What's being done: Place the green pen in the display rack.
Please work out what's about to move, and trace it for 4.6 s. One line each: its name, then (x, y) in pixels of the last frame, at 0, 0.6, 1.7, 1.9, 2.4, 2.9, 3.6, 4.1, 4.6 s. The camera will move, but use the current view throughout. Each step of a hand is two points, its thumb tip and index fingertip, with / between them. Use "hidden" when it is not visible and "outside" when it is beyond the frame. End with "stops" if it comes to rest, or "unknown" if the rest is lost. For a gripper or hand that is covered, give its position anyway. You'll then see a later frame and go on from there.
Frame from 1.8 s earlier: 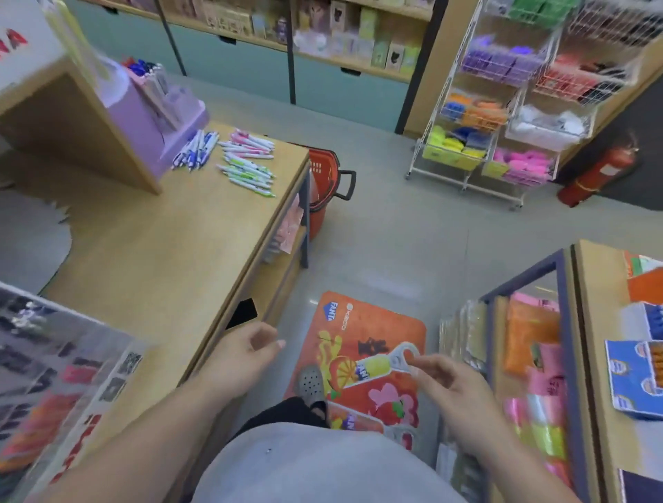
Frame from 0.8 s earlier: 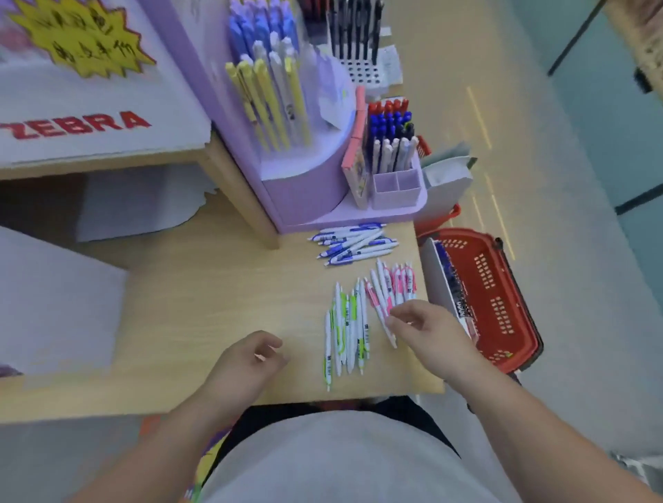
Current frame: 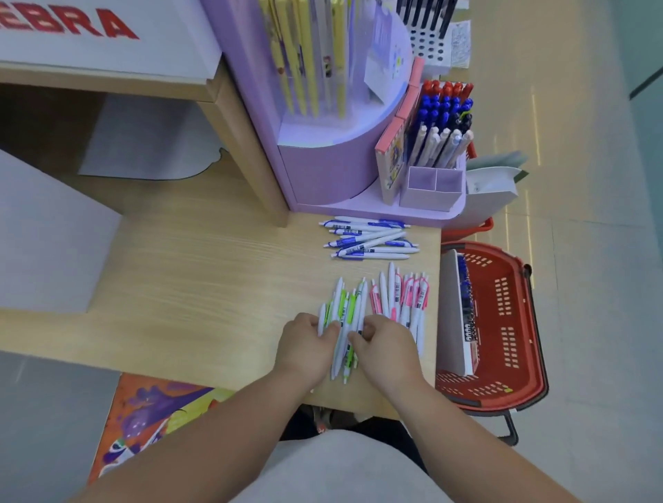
bunch of green and white pens: (343, 324) (329, 327) (221, 411) (84, 497) outside outside outside outside outside
green and white pen: hidden hidden (215, 392) (104, 461) outside outside outside outside outside
left hand: (333, 319)/(324, 325) (327, 313)/(328, 325) (239, 413)/(252, 389) (95, 491)/(92, 483) outside outside outside outside outside
right hand: (353, 331)/(365, 343) (338, 326)/(332, 329) (240, 401)/(218, 406) (141, 437)/(112, 464) outside outside outside outside outside

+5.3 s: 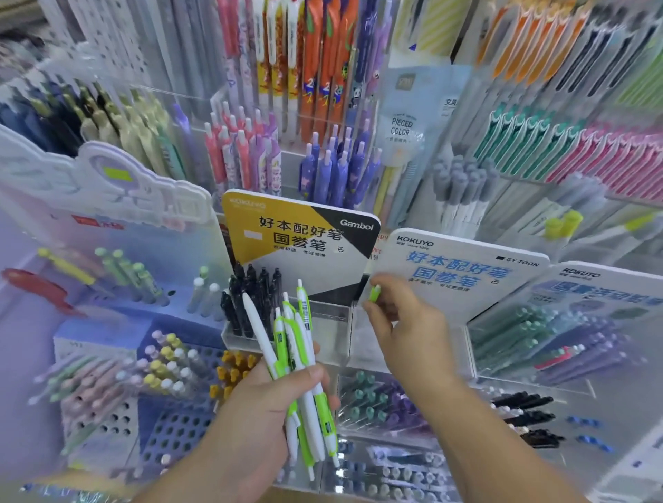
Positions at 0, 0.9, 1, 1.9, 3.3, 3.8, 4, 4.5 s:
bunch of green and white pens: (295, 375) (344, 415) (354, 420) (310, 386) (350, 393) (339, 350) (337, 348) (332, 356)
green and white pen: hidden hidden (376, 387) (411, 297) (385, 307) stops
green and white pen: hidden hidden hidden hidden (370, 413) (364, 356) (364, 354) (374, 339)
left hand: (323, 375)/(325, 346) (374, 421)/(375, 395) (383, 425)/(390, 396) (340, 384)/(346, 369) (393, 404)/(381, 380) (366, 338)/(364, 336) (366, 338)/(367, 333) (360, 344)/(361, 332)
right hand: (366, 303)/(372, 284) (383, 342)/(371, 333) (386, 350)/(370, 345) (403, 298)/(416, 300) (383, 361)/(384, 371) (371, 394)/(382, 398) (367, 400)/(379, 396) (401, 384)/(399, 381)

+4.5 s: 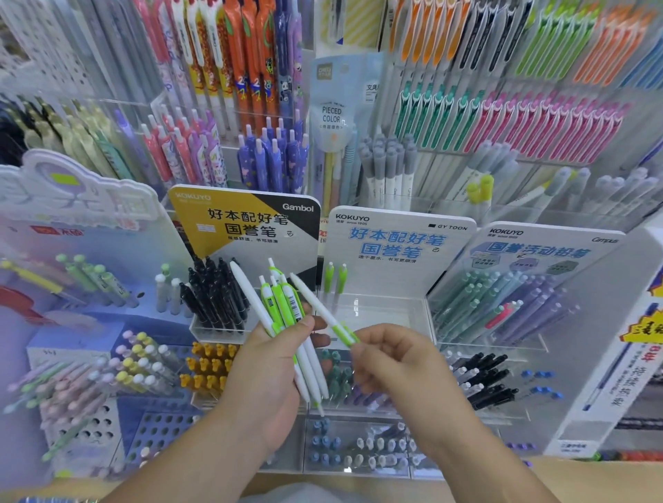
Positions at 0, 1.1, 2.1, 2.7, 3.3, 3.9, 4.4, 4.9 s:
bunch of green and white pens: (287, 332) (270, 356) (264, 357) (282, 363) (291, 361) (263, 361) (257, 363) (265, 366)
green and white pen: (324, 311) (366, 271) (355, 280) stops
green and white pen: hidden hidden hidden (295, 367) (318, 370) (350, 274) (331, 288) (326, 290)
left hand: (312, 318)/(314, 307) (297, 344)/(309, 333) (291, 348)/(304, 334) (323, 360)/(319, 350) (321, 358)/(330, 359) (296, 351)/(304, 343) (286, 351)/(297, 340) (293, 359)/(307, 345)
right hand: (353, 350)/(351, 348) (369, 269)/(371, 247) (357, 280)/(356, 265) (323, 317)/(326, 314) (342, 332)/(333, 320) (354, 270)/(356, 267) (330, 290)/(332, 287) (326, 297)/(333, 279)

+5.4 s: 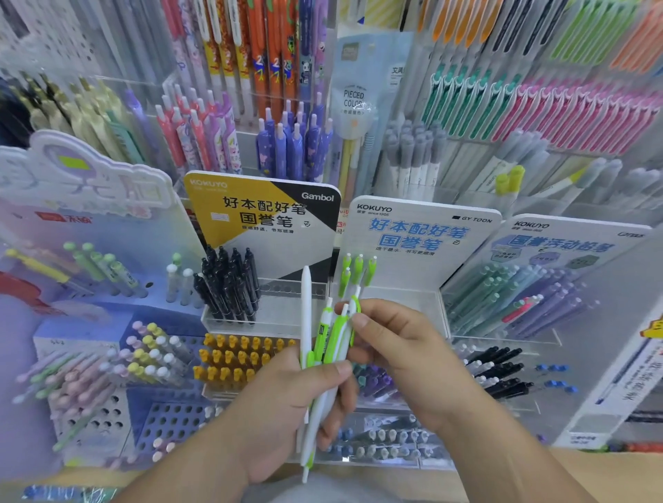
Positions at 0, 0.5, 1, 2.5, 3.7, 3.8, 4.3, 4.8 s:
bunch of green and white pens: (322, 368) (296, 357) (286, 353) (316, 347) (288, 355) (288, 355) (297, 350) (272, 303)
green and white pen: (338, 358) (393, 272) (365, 278) (357, 286) stops
green and white pen: hidden hidden hidden (335, 373) (368, 288) stops
green and white pen: hidden hidden hidden hidden hidden hidden (308, 365) (299, 313)
left hand: (357, 364)/(354, 376) (334, 343)/(325, 358) (308, 327)/(323, 327) (354, 345)/(362, 353) (308, 328)/(327, 335) (308, 329)/(323, 339) (317, 333)/(323, 359) (296, 289)/(317, 286)
right hand: (354, 320)/(336, 319) (402, 268)/(401, 263) (365, 280)/(366, 273) (355, 326)/(352, 325) (371, 290)/(370, 282) (370, 291)/(369, 284) (368, 288)/(379, 276) (323, 369)/(336, 353)

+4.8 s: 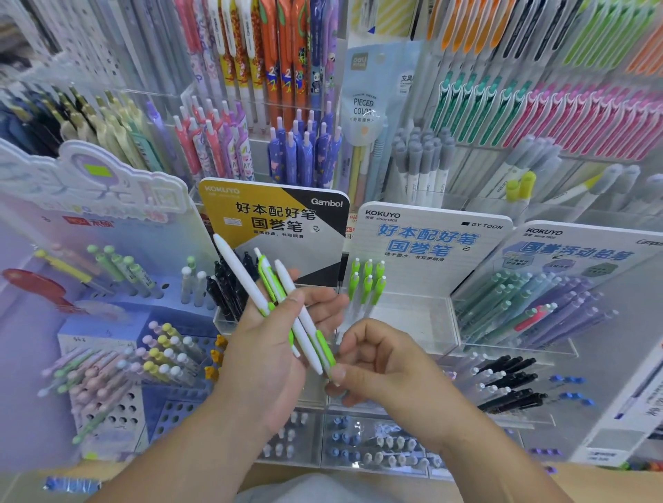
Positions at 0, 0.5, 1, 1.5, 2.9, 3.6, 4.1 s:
bunch of green and white pens: (280, 306) (275, 319) (282, 355) (277, 360) hidden hidden hidden
green and white pen: (307, 316) (322, 327) (403, 297) (371, 299) (351, 306) stops
green and white pen: hidden hidden hidden hidden (391, 341) (407, 397) (389, 294)
green and white pen: hidden hidden hidden hidden (318, 358) (362, 391) (327, 390)
left hand: (304, 292)/(323, 290) (306, 309)/(311, 303) (312, 340)/(306, 358) (275, 330)/(305, 353) (349, 348)/(347, 348) (365, 353)/(388, 355) (334, 363)/(358, 363)
right hand: (329, 373)/(342, 357) (352, 368)/(353, 354) (423, 295)/(421, 286) (369, 302)/(370, 283) (419, 346)/(421, 336) (402, 386)/(391, 358) (384, 306)/(388, 288)

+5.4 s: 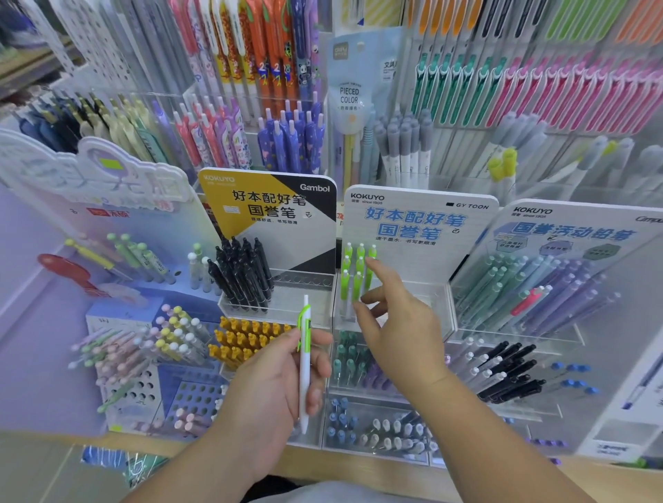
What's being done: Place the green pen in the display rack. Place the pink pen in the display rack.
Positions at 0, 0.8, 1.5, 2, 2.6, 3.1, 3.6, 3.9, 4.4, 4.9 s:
green and white pen: (305, 361) (414, 293) (372, 284) (370, 290) (358, 300) hidden hidden hidden hidden hidden
left hand: (304, 330)/(337, 344) (345, 277)/(345, 259) (345, 277)/(351, 272) (345, 279)/(350, 272) (281, 386)/(281, 383) outside outside outside outside outside
right hand: (355, 304)/(363, 263) (421, 278)/(438, 244) (375, 285)/(371, 265) (369, 291)/(370, 266) (398, 455)/(412, 443) outside unknown

